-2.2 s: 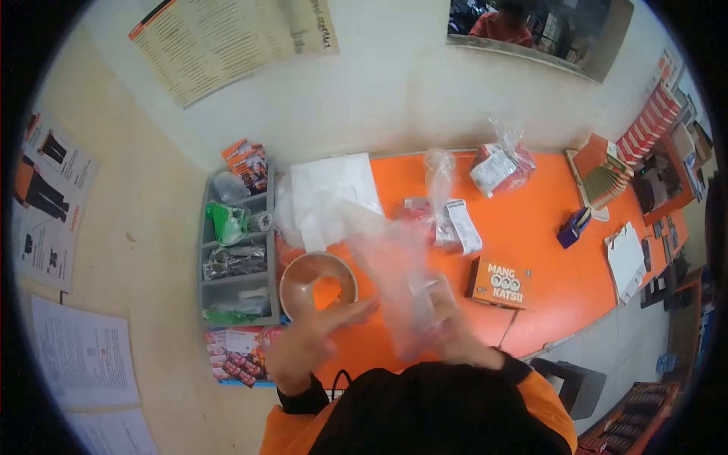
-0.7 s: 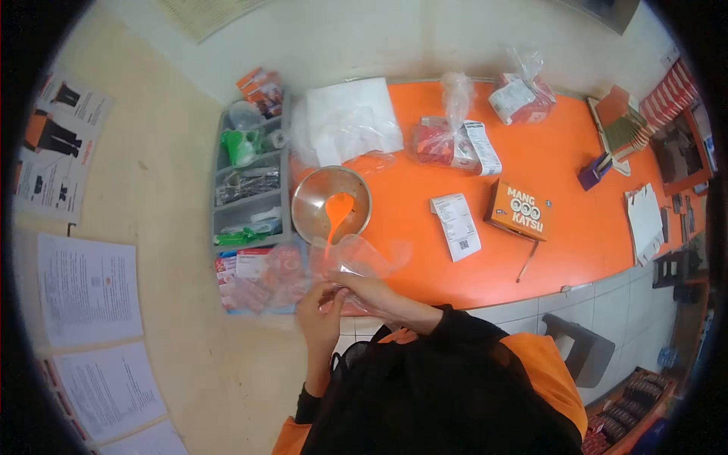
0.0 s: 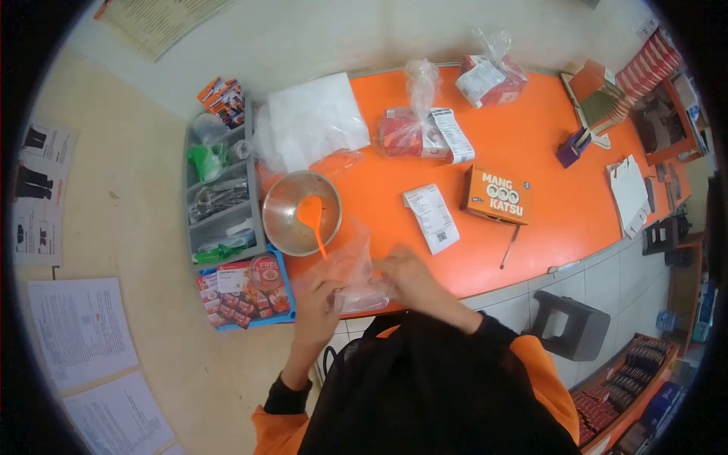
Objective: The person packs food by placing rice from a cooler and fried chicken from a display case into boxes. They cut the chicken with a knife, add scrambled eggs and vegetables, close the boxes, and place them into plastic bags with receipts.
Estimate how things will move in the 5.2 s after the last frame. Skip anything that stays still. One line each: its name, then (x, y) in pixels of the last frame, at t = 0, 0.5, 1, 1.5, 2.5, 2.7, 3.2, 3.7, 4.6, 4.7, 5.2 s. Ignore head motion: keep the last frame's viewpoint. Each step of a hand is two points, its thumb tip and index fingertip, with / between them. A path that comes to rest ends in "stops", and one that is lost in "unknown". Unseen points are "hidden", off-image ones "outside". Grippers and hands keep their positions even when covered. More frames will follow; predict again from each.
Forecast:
clear plastic bag: (347, 273) (410, 289) (426, 307) (406, 397) (490, 267) (490, 267) (490, 267) (490, 267) (426, 377) (416, 374) (492, 276)
orange Mang Katsu food box: (497, 196) (497, 196) (497, 196) (497, 196) (498, 196) (500, 199) (505, 201) (505, 201) (503, 203) (508, 203) (482, 289)
left hand: (334, 295)/(334, 284) (335, 313)/(344, 317) (370, 348)/(344, 347) outside (496, 225)/(496, 200) (504, 226)/(505, 207) (512, 228)/(514, 215) (505, 234)/(519, 221) (395, 375)/(389, 378) (378, 393)/(378, 388) (486, 349)/(494, 317)
right hand: (383, 279)/(377, 261) (455, 257)/(448, 248) (472, 268)/(465, 254) (417, 277)/(406, 265) (577, 160)/(577, 156) (579, 155)/(577, 156) (573, 169)/(575, 171) (524, 225)/(527, 209) (518, 208)/(501, 181) (522, 209)/(502, 184) (494, 277)/(465, 270)

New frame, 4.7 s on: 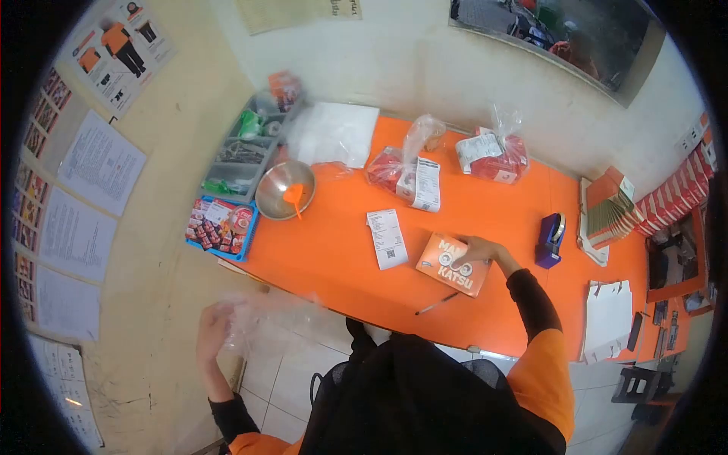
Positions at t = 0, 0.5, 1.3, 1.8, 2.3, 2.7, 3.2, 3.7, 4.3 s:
clear plastic bag: (271, 324) (329, 244) (346, 251) (347, 280) (320, 277) (304, 271) (290, 282) (308, 247) (311, 248)
orange Mang Katsu food box: (454, 264) (366, 306) (342, 234) (351, 291) (315, 273) (313, 277) (311, 298) (315, 272) (315, 272)
white paper receipt: (387, 239) (387, 239) (387, 239) (387, 239) (387, 239) (387, 239) (387, 239) (387, 239) (386, 281)
left hand: (233, 307)/(238, 308) (308, 312)/(322, 284) (341, 344)/(353, 325) (307, 264)/(310, 256) (333, 322)/(324, 316) (284, 336)/(286, 326) (235, 262)/(238, 256) (232, 224)/(221, 205) (340, 234)/(345, 232)
right hand: (455, 267)/(452, 242) (366, 283)/(353, 271) (357, 230)/(342, 226) (353, 269)/(341, 269) (326, 271)/(327, 265) (333, 206)/(340, 203) (346, 227)/(345, 183) (373, 197)/(372, 183) (387, 292)/(397, 261)

